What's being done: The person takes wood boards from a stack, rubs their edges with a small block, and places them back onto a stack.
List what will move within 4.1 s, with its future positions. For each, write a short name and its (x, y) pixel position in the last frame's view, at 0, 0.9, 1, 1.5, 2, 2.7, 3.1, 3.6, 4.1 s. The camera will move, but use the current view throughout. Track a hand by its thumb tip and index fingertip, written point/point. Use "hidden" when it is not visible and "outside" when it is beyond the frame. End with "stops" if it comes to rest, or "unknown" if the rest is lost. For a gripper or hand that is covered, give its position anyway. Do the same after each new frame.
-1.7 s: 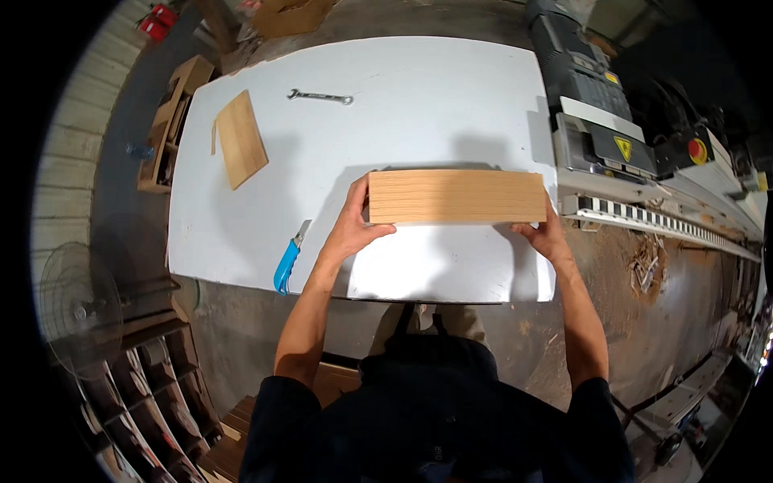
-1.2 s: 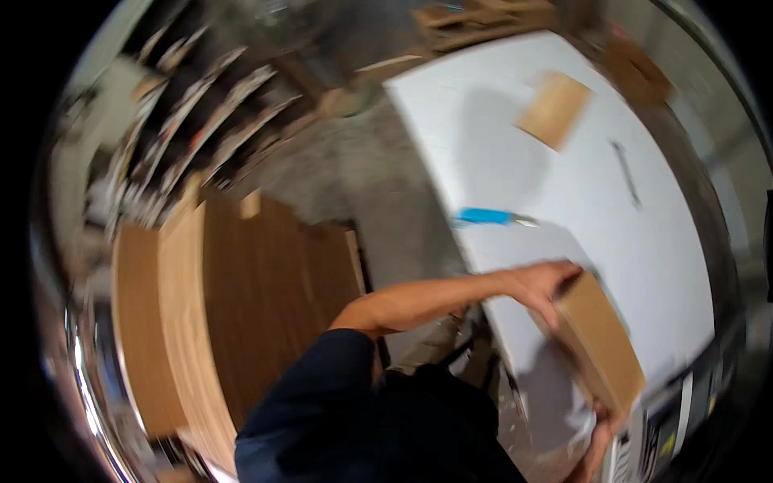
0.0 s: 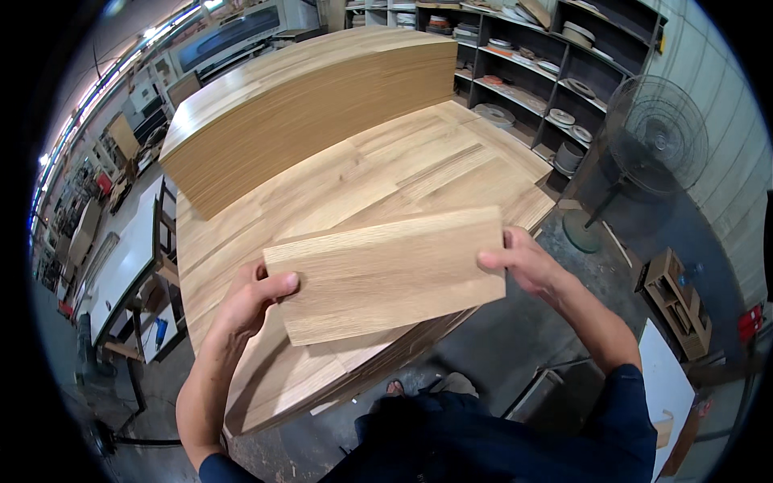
bundle of wood boards: (389, 275) (437, 128) (432, 125) (422, 119) stops
left hand: (299, 279)/(301, 261) (391, 118)/(389, 129) (389, 116)/(388, 127) (380, 116)/(379, 125) (380, 114)/(377, 125) (410, 148)/(389, 141) (400, 151)/(381, 151) (376, 114)/(382, 117) (372, 116)/(379, 117)
right hand: (483, 258)/(470, 237) (468, 104)/(465, 115) (464, 101)/(461, 112) (450, 95)/(449, 105) (448, 95)/(448, 105) (470, 123)/(463, 118) (465, 123)/(459, 119) (469, 84)/(445, 97) (469, 84)/(446, 100)

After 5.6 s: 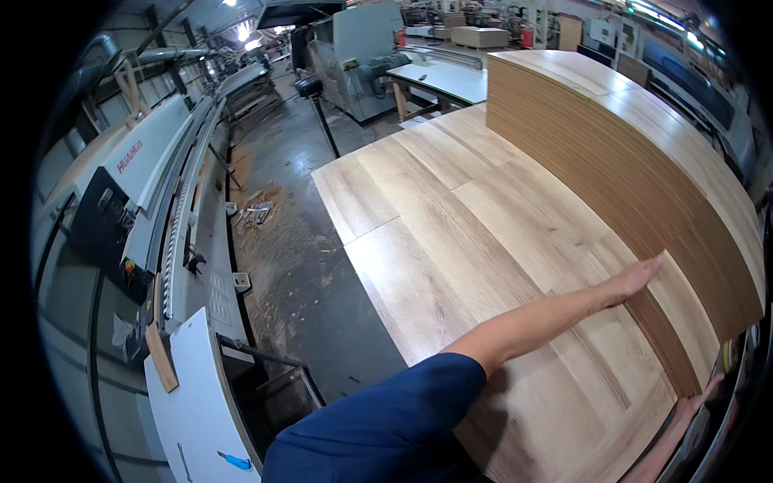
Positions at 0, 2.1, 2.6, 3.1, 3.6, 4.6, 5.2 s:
light wood board: (161, 357) (161, 357) (167, 376) (184, 376) (196, 383) hidden hidden
light wood board: hidden (159, 321) (159, 321) (159, 321) (175, 362) (192, 386) (192, 384)
right hand: (722, 377)/(709, 362) (261, 433)/(259, 436) (201, 383)/(187, 376) (178, 344)/(182, 348) (189, 371)/(192, 373) (199, 350)/(196, 347) (197, 347)/(196, 344)

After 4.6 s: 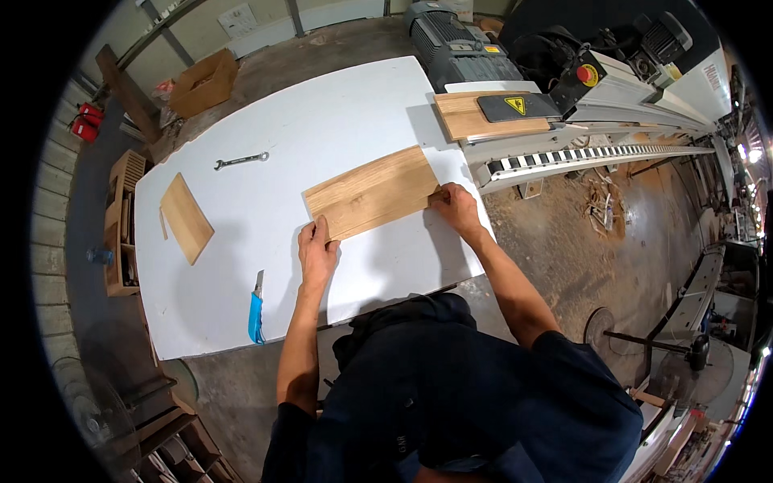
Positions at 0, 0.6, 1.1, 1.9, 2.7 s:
light wood board: (486, 116) (486, 116) (468, 128) (374, 191) (375, 195)
left hand: (335, 243)/(322, 216) (332, 245)/(323, 223) (383, 222)/(373, 204) (326, 225)/(309, 205) (342, 238)/(322, 216)
right hand: (437, 203)/(441, 193) (442, 198)/(448, 191) (439, 150)/(435, 155) (443, 192)/(444, 187) (446, 200)/(449, 187)

